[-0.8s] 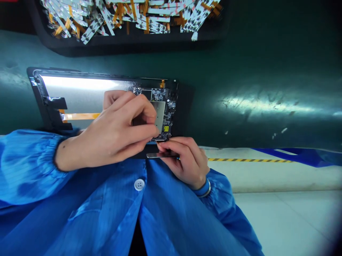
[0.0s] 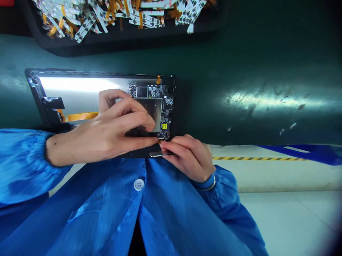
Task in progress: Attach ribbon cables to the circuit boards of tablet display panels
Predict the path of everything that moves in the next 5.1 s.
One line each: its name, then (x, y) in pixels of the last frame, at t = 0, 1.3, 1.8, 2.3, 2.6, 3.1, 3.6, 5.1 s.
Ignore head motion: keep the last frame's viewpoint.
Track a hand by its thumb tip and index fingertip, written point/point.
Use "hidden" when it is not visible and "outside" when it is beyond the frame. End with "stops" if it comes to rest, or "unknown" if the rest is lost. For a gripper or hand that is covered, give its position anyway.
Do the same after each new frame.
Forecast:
tablet display panel on black foam tray: (104, 107) (103, 111) (107, 116) (108, 115) (108, 114) (108, 112) (107, 111) (111, 112)
metal tweezers: (165, 153) (190, 143) (180, 145) stops
left hand: (151, 141)/(153, 134) (137, 151)/(137, 147) (145, 145)/(146, 144) (151, 143)/(149, 140) (155, 144)/(149, 137) (149, 144)/(146, 133) (148, 141)/(146, 137) (151, 145)/(156, 135)
right hand: (162, 149)/(161, 145) (165, 146)/(170, 140) (160, 144)/(162, 144) (159, 145)/(164, 144) (160, 144)/(165, 145) (159, 144)/(165, 143) stops

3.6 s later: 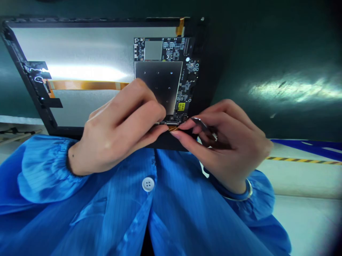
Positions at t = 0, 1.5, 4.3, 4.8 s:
left hand: (162, 126)/(159, 119) (167, 131)/(172, 118) unknown

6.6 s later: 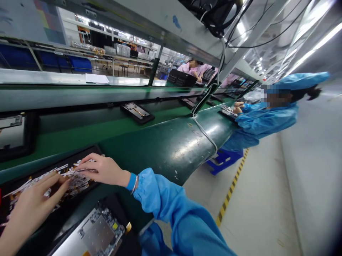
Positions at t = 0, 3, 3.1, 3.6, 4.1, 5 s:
tablet display panel on black foam tray: (85, 240) outside outside outside outside outside
metal tweezers: hidden hidden hidden hidden (103, 200) (104, 190)
white ribbon cable with orange tab: hidden hidden hidden (77, 223) (83, 220) (94, 213)
left hand: (66, 179)/(65, 187) (66, 226)/(75, 216) (67, 224)/(75, 217) (61, 224)/(73, 214) (69, 234)/(84, 225) (82, 237)/(94, 217)
right hand: (79, 173)/(76, 169) (91, 215)/(85, 222) (92, 210)/(87, 217) (92, 211)/(85, 223) (93, 211)/(88, 218) (95, 184)/(103, 189)

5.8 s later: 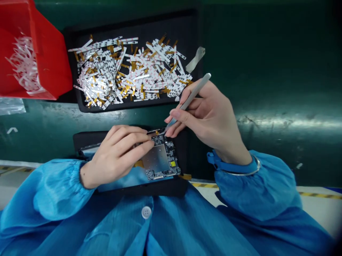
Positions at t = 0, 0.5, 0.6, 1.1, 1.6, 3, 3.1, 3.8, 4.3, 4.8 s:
tablet display panel on black foam tray: (132, 162) (132, 164) (132, 165) (132, 167) (132, 168) (133, 170) (133, 170) (127, 162) (124, 165) (123, 163)
metal tweezers: (185, 105) (191, 106) (191, 107) (191, 110) (191, 110) (188, 111) (188, 111) (210, 191) (202, 199) (200, 200)
left hand: (143, 152)/(155, 145) (143, 147)/(155, 141) (144, 147)/(156, 141) (143, 148)/(158, 142) (143, 148)/(156, 143) (145, 151)/(159, 142) (147, 152)/(159, 143) (174, 178)/(172, 167) (162, 168)/(161, 169) (151, 167)/(150, 166)
right hand: (166, 111)/(183, 102) (166, 115)/(184, 106) (165, 116)/(182, 106) (164, 120)/(181, 111) (166, 120)/(178, 108) (168, 119)/(176, 111) (166, 120)/(174, 112) (185, 183)/(192, 181) (180, 183)/(173, 185) (179, 186)/(170, 185)

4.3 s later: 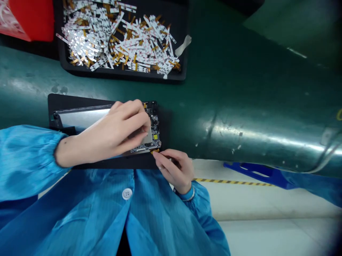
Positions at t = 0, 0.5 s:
left hand: (146, 132)/(145, 134) (136, 134)/(134, 134)

